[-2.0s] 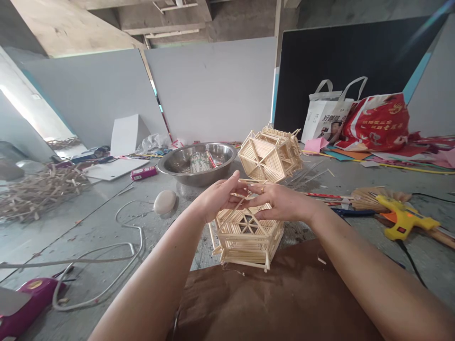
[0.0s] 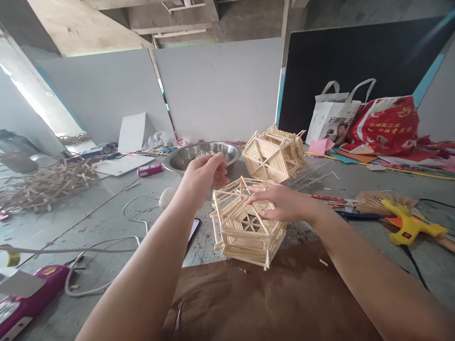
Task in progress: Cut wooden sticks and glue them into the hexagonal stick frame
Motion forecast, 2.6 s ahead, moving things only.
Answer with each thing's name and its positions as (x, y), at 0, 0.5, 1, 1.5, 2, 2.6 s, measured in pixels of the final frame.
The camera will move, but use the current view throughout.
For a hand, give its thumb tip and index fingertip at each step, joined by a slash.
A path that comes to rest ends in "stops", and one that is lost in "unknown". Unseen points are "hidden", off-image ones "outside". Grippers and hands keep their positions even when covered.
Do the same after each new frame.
left hand: (225, 156)/(228, 167) (185, 204)/(199, 204) (200, 201)/(213, 204) (194, 195)/(207, 196) (220, 266)/(231, 251) (222, 237)/(229, 231)

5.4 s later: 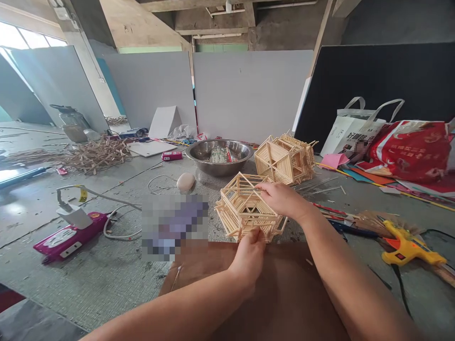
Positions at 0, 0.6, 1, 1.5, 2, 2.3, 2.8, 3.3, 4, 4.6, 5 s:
right hand: (264, 192)/(254, 189) (263, 192)/(254, 189) (262, 192)/(254, 188) (257, 194)/(254, 185) (256, 193)/(253, 183) (256, 197)/(255, 181) stops

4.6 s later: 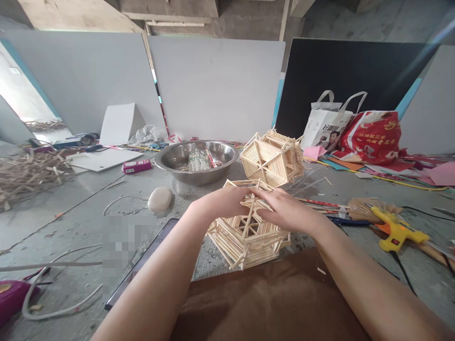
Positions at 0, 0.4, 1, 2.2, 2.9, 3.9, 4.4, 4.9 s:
open hexagonal wooden stick frame: (249, 226) (249, 227) (248, 227) (249, 224) (250, 226) (268, 252) (295, 318) outside
brown work mat: (267, 299) (267, 299) (267, 299) (322, 335) outside outside outside outside
right hand: (260, 208)/(249, 191) (260, 210)/(249, 189) (259, 210)/(248, 189) (312, 239)/(302, 235) (278, 247)/(277, 244) (305, 266)/(302, 266) outside outside

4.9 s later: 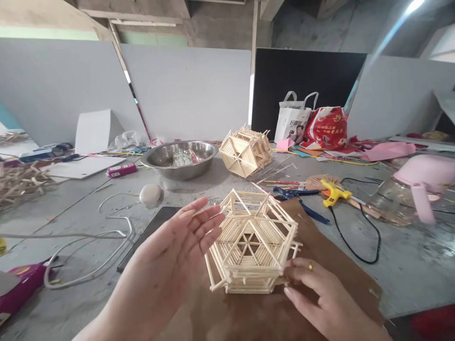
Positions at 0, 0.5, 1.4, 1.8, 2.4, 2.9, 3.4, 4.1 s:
left hand: (185, 211)/(204, 200) (193, 213)/(207, 198) (244, 231)/(239, 232) (237, 220)/(251, 215) (240, 222)/(253, 214) (243, 223)/(253, 212) (244, 227)/(251, 213) (240, 221)/(253, 215)
right hand: (290, 286)/(281, 279) (321, 207)/(315, 206) (275, 210)/(271, 208) (261, 212)/(255, 211) (255, 213)/(253, 214) (258, 212)/(253, 214) (253, 239)/(248, 212) (254, 235)/(249, 216)

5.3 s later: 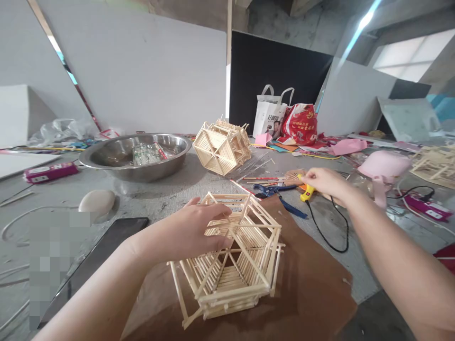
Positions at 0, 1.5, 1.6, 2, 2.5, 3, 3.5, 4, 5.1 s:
yellow hot glue gun: (307, 188) (295, 194) (293, 202) (279, 208) (273, 208) (271, 210) (271, 210) (272, 209) (278, 206)
left hand: (231, 241)/(233, 218) (217, 250)/(194, 259) (223, 256)/(203, 264) (219, 256)/(215, 262) (213, 250)/(215, 253) (215, 246)/(216, 249) (213, 247)/(216, 249) stops
right hand: (301, 179)/(306, 184) (297, 210)/(292, 212) (294, 219)/(295, 223) (282, 223)/(294, 231) (273, 223)/(287, 234) (274, 225)/(290, 232) (272, 226)/(277, 224) (273, 226)/(275, 225) (277, 221)/(280, 224)

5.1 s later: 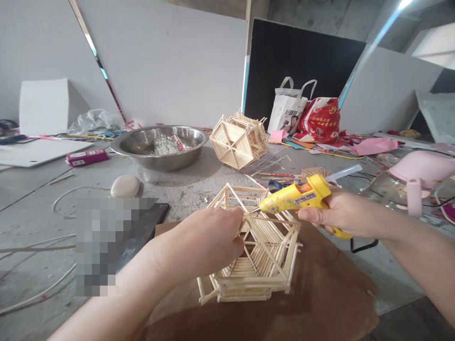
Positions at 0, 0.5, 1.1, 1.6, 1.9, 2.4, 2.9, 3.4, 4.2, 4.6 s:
yellow hot glue gun: (302, 199) (312, 202) (303, 202) (308, 201) (307, 203) (308, 205) (305, 205) (303, 206) (320, 197) (315, 201)
right hand: (299, 215)/(300, 218) (308, 221)/(298, 213) (302, 220)/(302, 222) (304, 222)/(299, 219) (305, 225)/(294, 214) (306, 225)/(292, 211) (303, 226)/(293, 218) (302, 227)/(314, 236) (314, 214)/(318, 220) (311, 218)/(310, 220)

